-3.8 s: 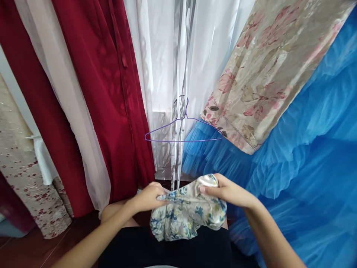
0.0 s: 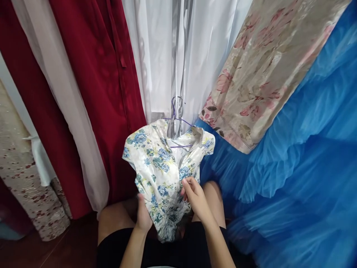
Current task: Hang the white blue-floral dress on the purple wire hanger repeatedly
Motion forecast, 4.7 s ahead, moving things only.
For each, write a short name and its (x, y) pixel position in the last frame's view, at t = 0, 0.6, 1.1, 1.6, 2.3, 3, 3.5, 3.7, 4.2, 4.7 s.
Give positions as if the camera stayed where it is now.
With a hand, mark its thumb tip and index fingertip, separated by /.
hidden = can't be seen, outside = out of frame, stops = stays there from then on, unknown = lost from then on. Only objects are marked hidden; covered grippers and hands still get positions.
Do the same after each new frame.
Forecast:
white blue-floral dress: (167, 175) (171, 169) (176, 164) (173, 165) (175, 174) (190, 198) (192, 175) (179, 161) (171, 150) (171, 154)
purple wire hanger: (176, 130) (176, 130) (176, 130) (176, 130) (176, 130) (176, 130) (176, 130) (176, 130) (161, 108) (166, 110)
left hand: (155, 188)/(159, 180) (170, 186)/(167, 178) (179, 189)/(182, 191) (177, 132)/(179, 133) (144, 149)/(143, 151) unknown
right hand: (183, 180)/(184, 188) (179, 176)/(182, 183) (177, 126)/(177, 130) (180, 135)/(179, 142) (183, 156)/(181, 162) (204, 165)/(200, 169) (211, 137)/(211, 138) (195, 128)/(195, 133) (189, 126)/(190, 132) (199, 132)/(201, 136)

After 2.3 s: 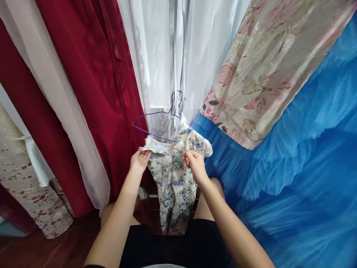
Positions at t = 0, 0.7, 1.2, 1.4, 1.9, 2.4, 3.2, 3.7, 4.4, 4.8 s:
white blue-floral dress: (176, 171) (192, 196) (194, 172) (180, 158) (171, 147) (171, 151) (119, 201) (181, 160) (172, 167) (174, 166)
purple wire hanger: (169, 124) (169, 124) (169, 124) (169, 124) (159, 102) (164, 104) (126, 144) (194, 107) (180, 123) (180, 123)
right hand: (184, 153)/(182, 159) (206, 162)/(202, 166) (213, 132)/(213, 134) (196, 123)/(196, 128) (190, 121)/(191, 127) (201, 127)/(202, 132) (187, 155)/(184, 149) (237, 127)/(235, 134) (187, 178)/(186, 190) (185, 185)/(183, 197)

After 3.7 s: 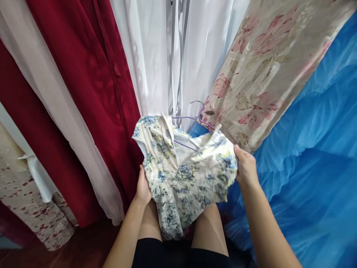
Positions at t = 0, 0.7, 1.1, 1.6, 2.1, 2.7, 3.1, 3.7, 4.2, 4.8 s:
white blue-floral dress: (181, 175) (173, 182) (175, 180) (179, 175) (180, 174) (180, 176) (180, 176) (179, 178) (179, 175) (181, 178)
purple wire hanger: (192, 130) (180, 142) stops
right hand: (232, 145)/(230, 149) (188, 192)/(187, 203) (185, 199)/(184, 210) (194, 171)/(193, 177) (186, 193)/(187, 187) (185, 194)/(187, 189) (188, 187)/(193, 190) (185, 180)/(190, 181) (183, 141)/(189, 143) (188, 146)/(189, 142)

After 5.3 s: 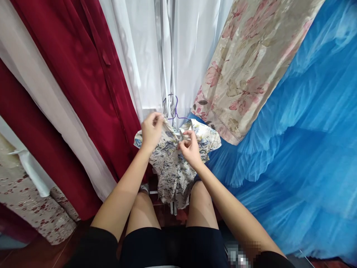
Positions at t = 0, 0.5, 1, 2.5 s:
white blue-floral dress: (177, 160) (180, 165) (193, 195) (180, 197)
left hand: (162, 118)/(164, 120) (150, 157)/(150, 159) (198, 173)/(200, 175) (159, 199)/(148, 197)
right hand: (180, 142)/(185, 135) (190, 166)/(189, 157) (182, 193)/(182, 187) (200, 176)/(194, 178)

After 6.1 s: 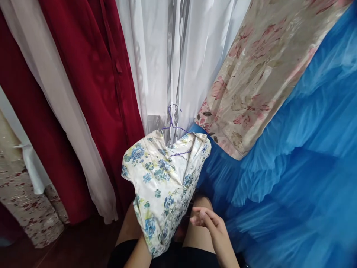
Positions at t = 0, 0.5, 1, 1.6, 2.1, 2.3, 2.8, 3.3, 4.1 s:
white blue-floral dress: hidden (164, 177) (172, 173) (171, 171) (169, 170) (171, 169) (169, 166) (168, 185) (190, 235)
right hand: (202, 209)/(193, 210) (179, 184)/(182, 193) (171, 194)/(174, 206) (165, 180)/(170, 190) (173, 135)/(174, 141) (175, 143)/(174, 148) (176, 155)/(180, 160) (181, 183)/(181, 192) (201, 219)/(200, 219)

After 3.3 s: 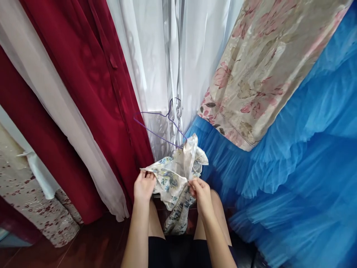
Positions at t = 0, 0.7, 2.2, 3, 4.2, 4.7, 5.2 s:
white blue-floral dress: (176, 182) (203, 231) (180, 160) (176, 170) (126, 221) (184, 174) (178, 167)
purple wire hanger: (165, 127) (165, 127) (172, 128) (172, 128) (143, 176) (195, 129) (180, 131)
right hand: (189, 179)/(190, 188) (214, 215)/(213, 215) unknown

